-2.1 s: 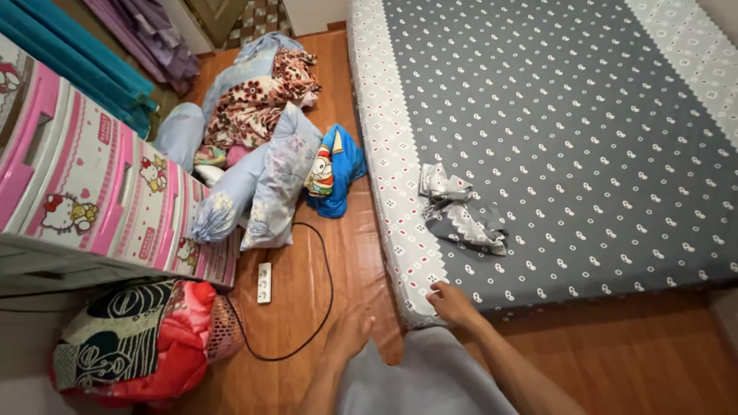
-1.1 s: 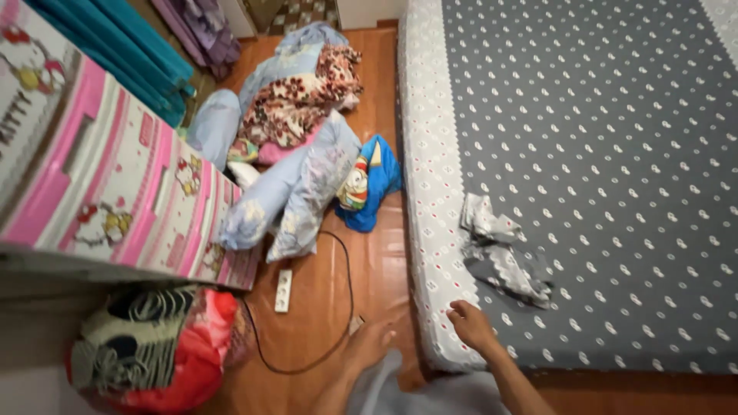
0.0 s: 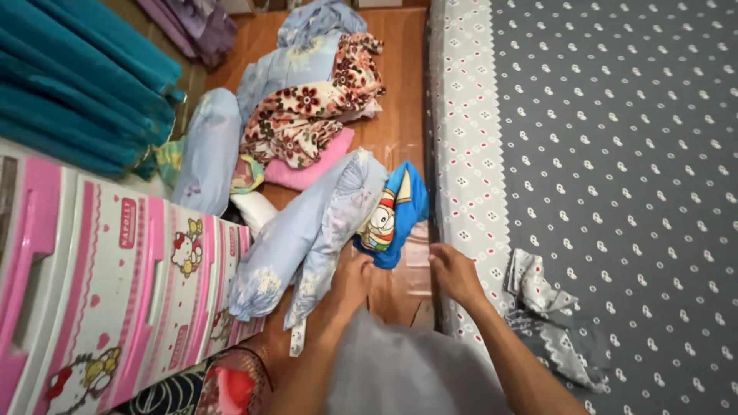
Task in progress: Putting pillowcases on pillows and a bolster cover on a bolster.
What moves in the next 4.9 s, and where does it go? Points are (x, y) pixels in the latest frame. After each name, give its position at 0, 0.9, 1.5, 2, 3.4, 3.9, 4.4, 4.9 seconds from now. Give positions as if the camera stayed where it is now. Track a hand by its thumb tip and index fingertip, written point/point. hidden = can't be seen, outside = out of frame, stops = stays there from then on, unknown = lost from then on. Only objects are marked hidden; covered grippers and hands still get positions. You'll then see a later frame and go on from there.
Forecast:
light blue floral pillowcase: (339, 231) (351, 205) (381, 213) (427, 176) (478, 150) (485, 190) (475, 192) (467, 170)
left hand: (370, 264)/(370, 258) (373, 162)/(344, 135) (344, 192)/(356, 180) (372, 148)/(387, 137) (431, 89)/(454, 73) (523, 149)/(514, 107) (507, 121)/(518, 120) (499, 106)/(504, 104)
right hand: (433, 258)/(435, 248) (390, 142)/(393, 140) (405, 158)/(392, 135) (439, 169)/(414, 109) (526, 138)/(521, 103) (530, 104)/(523, 121) (541, 143)/(539, 153) (560, 137)/(557, 134)

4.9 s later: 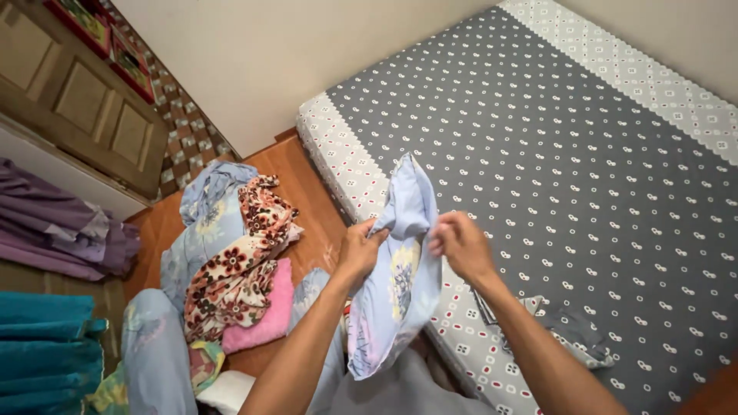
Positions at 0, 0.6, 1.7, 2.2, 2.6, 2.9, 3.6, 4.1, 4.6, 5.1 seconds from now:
light blue floral pillowcase: (395, 267) (386, 276) (396, 284) (411, 301) (418, 292) (416, 291) (415, 194) (393, 277) (351, 294) (391, 267)
cream pillow: hidden hidden hidden hidden (440, 216) (418, 233) (451, 205) (442, 189) (406, 204) (415, 170)
left hand: (388, 231)/(391, 226) (382, 241)/(385, 234) (373, 181)/(377, 182) (396, 214)/(398, 216) (352, 218)/(357, 217) (361, 218)/(353, 212) (386, 284)/(384, 281) (402, 219)/(401, 215) (349, 248)/(354, 240) (360, 247)/(350, 211)
right hand: (441, 227)/(439, 224) (388, 224)/(409, 193) (402, 214)/(414, 202) (390, 243)/(389, 226) (428, 221)/(424, 212) (419, 196)/(421, 199) (505, 127)/(500, 134) (423, 217)/(423, 196) (388, 227)/(389, 224) (438, 145)/(431, 132)

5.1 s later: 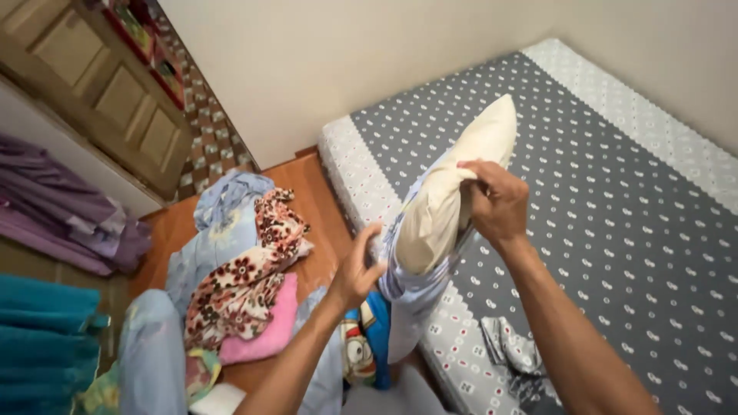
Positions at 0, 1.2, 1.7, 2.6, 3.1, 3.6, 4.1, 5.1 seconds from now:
light blue floral pillowcase: (413, 286) (431, 271) (431, 251) (381, 267) (402, 263) (354, 264) (411, 287) (415, 298)
cream pillow: (447, 194) (511, 227) (534, 227) (514, 259) (477, 273) (478, 279) (472, 218) (420, 228)
left hand: (383, 263)/(378, 227) (354, 304)/(353, 279) (421, 248)/(403, 206) (440, 219)/(426, 225) (391, 225)/(383, 223) (426, 232)/(436, 224) (415, 208)/(406, 197) (363, 213)/(377, 192)
right hand: (472, 172)/(466, 159) (524, 191)/(521, 180) (561, 186)/(561, 177) (460, 234)/(463, 204) (422, 229)/(441, 236) (434, 224)/(449, 225) (522, 214)/(527, 204) (510, 194)/(497, 184)

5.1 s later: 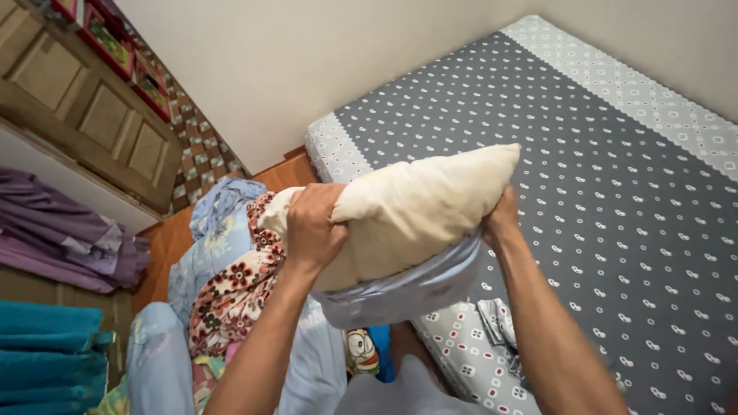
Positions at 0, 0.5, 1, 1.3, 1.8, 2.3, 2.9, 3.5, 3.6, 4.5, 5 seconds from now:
light blue floral pillowcase: (404, 290) (477, 260) (462, 299) (447, 284) (526, 262) (524, 235) (482, 250) (486, 257) (476, 245) (479, 219) (497, 265)
cream pillow: (398, 221) (371, 247) (381, 232) (362, 230) (368, 221) (361, 250) (356, 269) (367, 284) (362, 278) (379, 241) (385, 238)
left hand: (337, 213)/(347, 190) (432, 213)/(417, 193) (394, 173)/(387, 157) (374, 173)/(359, 158) (366, 192)/(377, 180) (406, 226)/(405, 225) (382, 255)/(398, 233) (404, 254)/(413, 247) (406, 245)/(414, 242) (356, 237)/(371, 226) (346, 220)/(360, 202)
right hand: (486, 178)/(472, 170) (459, 181)/(451, 197) (489, 213)/(484, 204) (437, 214)/(441, 210) (445, 222)/(448, 206) (441, 226)/(431, 215) (476, 219)/(468, 208) (449, 222)/(436, 209) (462, 208)/(449, 194) (469, 238)/(512, 191) (511, 284)/(515, 282)

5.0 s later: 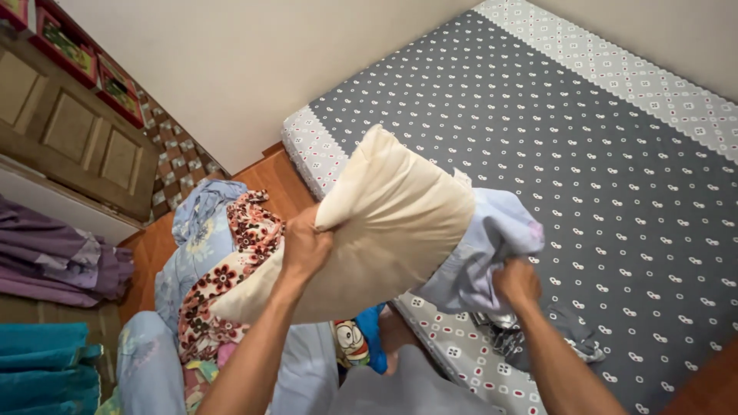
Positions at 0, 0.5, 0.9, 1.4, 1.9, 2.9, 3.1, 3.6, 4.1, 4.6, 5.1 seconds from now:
light blue floral pillowcase: (487, 251) (541, 318) outside outside outside outside outside outside outside hidden hidden
cream pillow: (369, 236) (391, 213) (436, 185) (489, 179) (491, 255) (479, 260) stops
left hand: (327, 222)/(340, 202) (357, 201)/(370, 186) (411, 173)/(424, 158) (486, 145)/(497, 144) (478, 338)/(503, 319) outside outside outside (472, 327)/(462, 323) (361, 324)/(358, 325) (307, 338)/(306, 340)
right hand: (502, 269)/(506, 267) (578, 386)/(578, 381) outside outside outside outside outside outside (508, 336)/(507, 319) (381, 314)/(379, 306) (313, 313)/(307, 309)

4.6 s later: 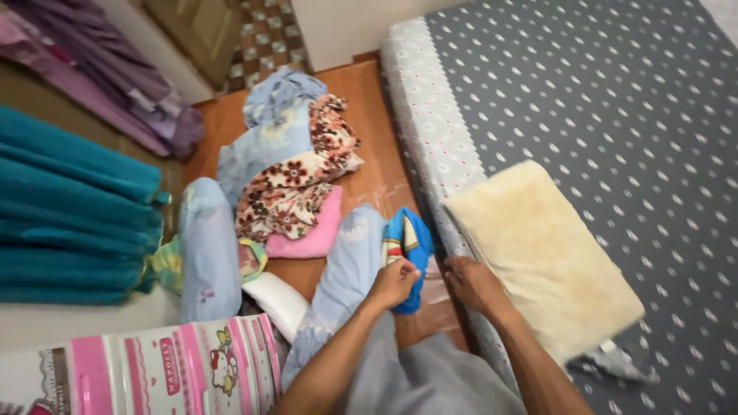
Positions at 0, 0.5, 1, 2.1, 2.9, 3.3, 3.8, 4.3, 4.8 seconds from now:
pillow in blue dandelion-print case: (265, 148) (265, 148) (265, 148) (265, 148) (265, 148) (243, 147) (228, 126) (359, 86) (462, 152)
left hand: (419, 273)/(413, 272) (359, 264)/(356, 265) (330, 269)/(329, 272) (237, 127)/(233, 125) (226, 119)/(227, 120) (224, 124)/(215, 123) (213, 132)/(189, 104) (251, 58)/(262, 28) (399, 100)/(421, 90)
right hand: (448, 273)/(447, 264) (380, 247)/(375, 240) (348, 234)/(339, 229) (246, 124)/(245, 121) (270, 141)/(281, 137) (264, 141)/(276, 147) (203, 94)/(210, 101) (328, 82)/(336, 95) (474, 147)/(475, 146)

